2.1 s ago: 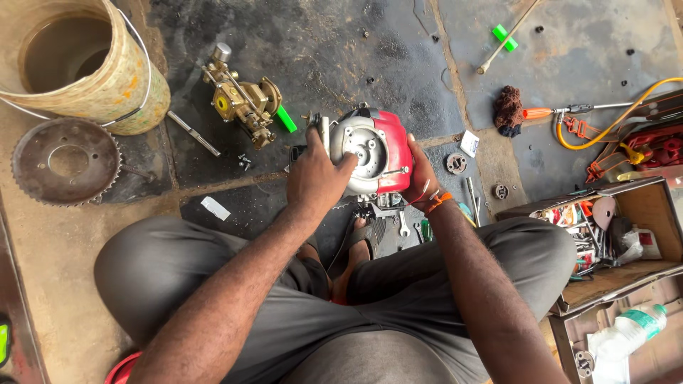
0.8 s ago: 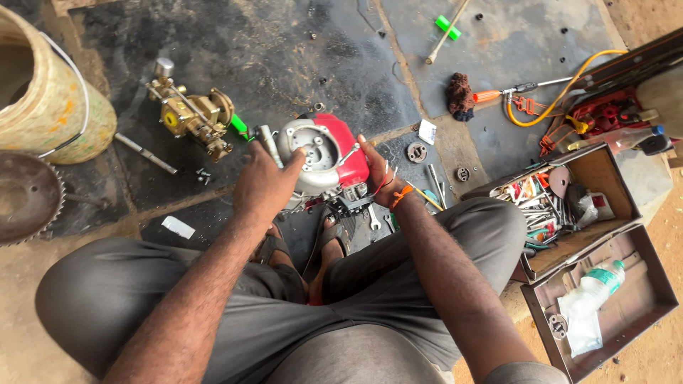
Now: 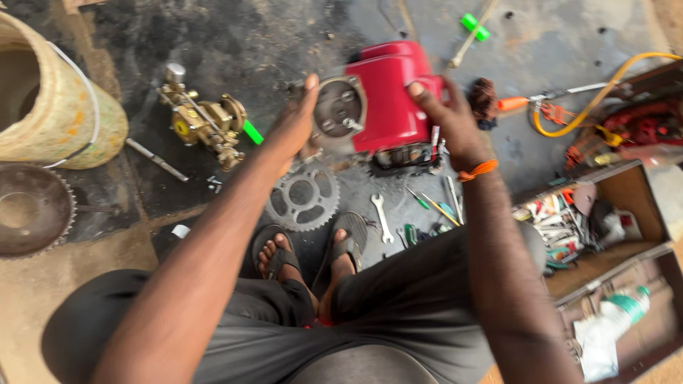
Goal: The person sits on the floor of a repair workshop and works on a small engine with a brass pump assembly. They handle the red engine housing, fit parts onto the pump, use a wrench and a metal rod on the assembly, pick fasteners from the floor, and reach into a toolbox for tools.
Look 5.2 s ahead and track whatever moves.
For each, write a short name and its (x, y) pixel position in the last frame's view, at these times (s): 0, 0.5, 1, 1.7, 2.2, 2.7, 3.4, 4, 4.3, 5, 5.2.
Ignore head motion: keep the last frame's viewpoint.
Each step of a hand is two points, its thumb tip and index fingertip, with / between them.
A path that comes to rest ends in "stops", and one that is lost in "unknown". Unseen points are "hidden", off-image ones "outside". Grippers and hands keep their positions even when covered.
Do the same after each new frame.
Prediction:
red engine housing: (382, 105) (399, 99) (395, 103) (398, 103) (406, 104) stops
brass pump assembly: (203, 119) (203, 119) (203, 119) (215, 113) (214, 109) (289, 129) (314, 178) (322, 177) stops
left hand: (311, 77)/(319, 88) (329, 53)/(358, 80) (333, 71)/(356, 98) (237, 113)/(173, 115) (222, 102)/(191, 115) (267, 154)/(278, 156) (297, 193)/(301, 182) (305, 191)/(309, 179) (309, 188)/(312, 167) stops
right hand: (419, 89)/(433, 77) (404, 89)/(450, 82) (390, 97)/(440, 74) (401, 95)/(446, 68) (430, 105)/(467, 86) (359, 163)/(363, 144) (342, 188)/(347, 209) (359, 191)/(361, 203) (356, 190)/(361, 196) (356, 188)/(356, 198) (336, 200)/(330, 218)

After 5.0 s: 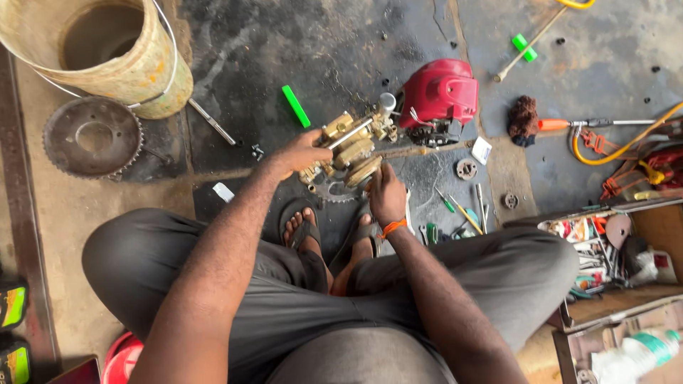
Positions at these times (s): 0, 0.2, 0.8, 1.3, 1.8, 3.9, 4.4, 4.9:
right hand: (377, 166)/(374, 177) (355, 176)/(347, 191) (374, 168)/(370, 183) (370, 168)/(358, 180) (360, 182)/(349, 198) (503, 284)/(488, 244) (585, 343)/(584, 347) unknown

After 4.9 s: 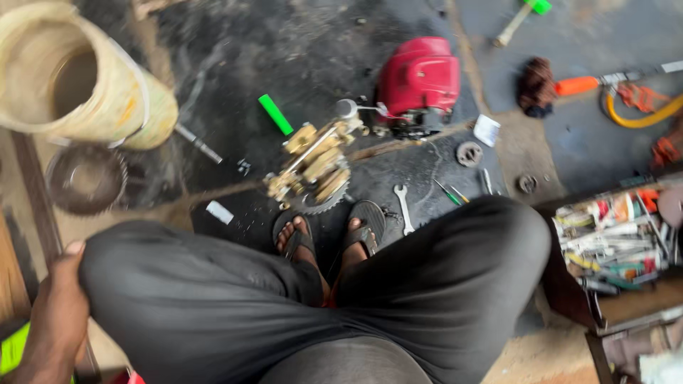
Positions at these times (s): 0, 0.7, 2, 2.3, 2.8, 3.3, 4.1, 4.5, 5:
brass pump assembly: (314, 160) (314, 160) (314, 160) (314, 160) (320, 150) stops
small round metal clutch: hidden (453, 242) (342, 230) (357, 209) (338, 191) (319, 179) stops
left hand: (71, 246)/(79, 264) (397, 270)/(387, 213) (347, 253)/(339, 225) (311, 173)/(293, 152) (303, 134)/(287, 136) stops

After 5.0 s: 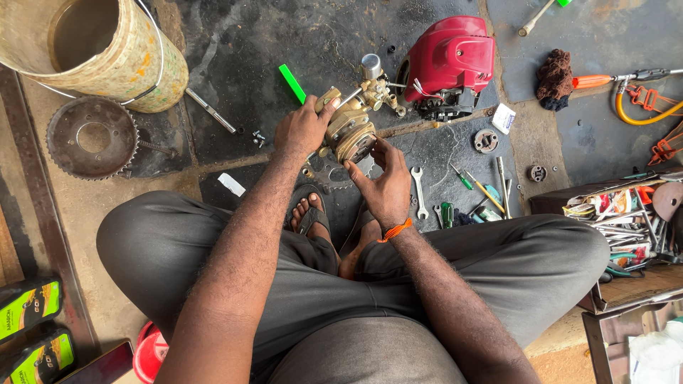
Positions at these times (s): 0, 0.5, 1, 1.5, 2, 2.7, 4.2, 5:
small round metal clutch: (362, 147) (362, 147) (362, 147) (363, 147) (363, 145) (364, 147) (379, 158) (649, 135)
right hand: (344, 167)/(375, 139) (345, 166)/(375, 140) (345, 167)/(377, 140) (345, 167)/(377, 139) (345, 167)/(376, 139) (345, 167)/(377, 139) (371, 174)/(397, 151) (648, 142)/(625, 140)

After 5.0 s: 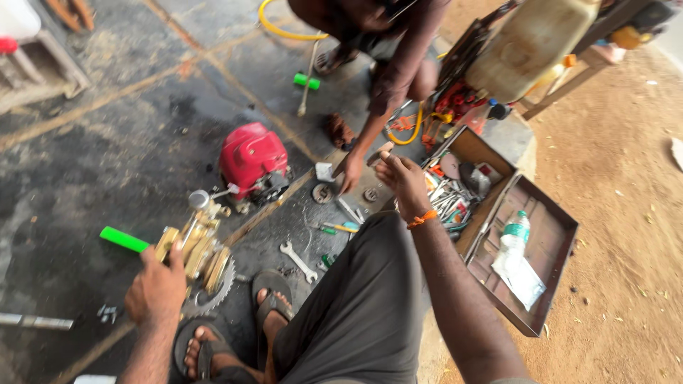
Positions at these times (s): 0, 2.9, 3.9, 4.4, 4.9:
small round metal clutch: (381, 154) (501, 283) stops
left hand: (177, 248)/(152, 253) (186, 293)/(163, 300) outside unknown
right hand: (387, 156)/(381, 159) (460, 260)/(454, 261) (422, 188)/(406, 193) (405, 213)/(388, 183) (396, 268)/(407, 260)

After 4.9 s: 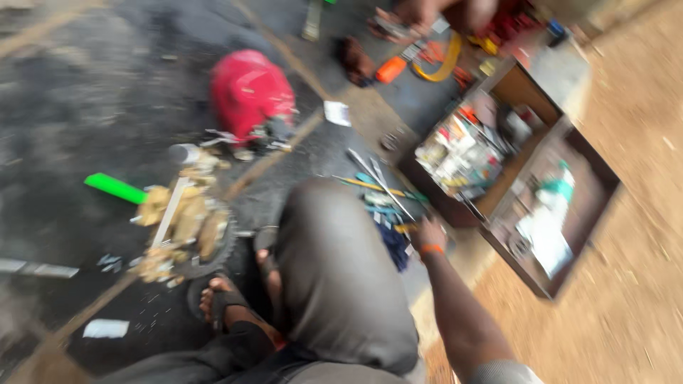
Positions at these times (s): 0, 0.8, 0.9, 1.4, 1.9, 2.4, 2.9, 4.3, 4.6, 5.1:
brass pump assembly: (179, 219) (179, 219) (179, 219) (179, 213) (182, 209) (174, 214) (174, 216) (216, 220) (212, 209) (167, 227)
long T-handle socket wrench: (382, 188) (391, 155) (392, 149) (400, 118) (317, 163) (101, 216) (100, 200) (31, 246) (23, 239) (73, 243)
right hand: (406, 223)/(419, 216) (415, 212)/(427, 212) (430, 196)/(442, 198) (423, 95)/(435, 95) (354, 32)/(341, 80) (20, 119)/(49, 190) (16, 117)/outside outside outside outside

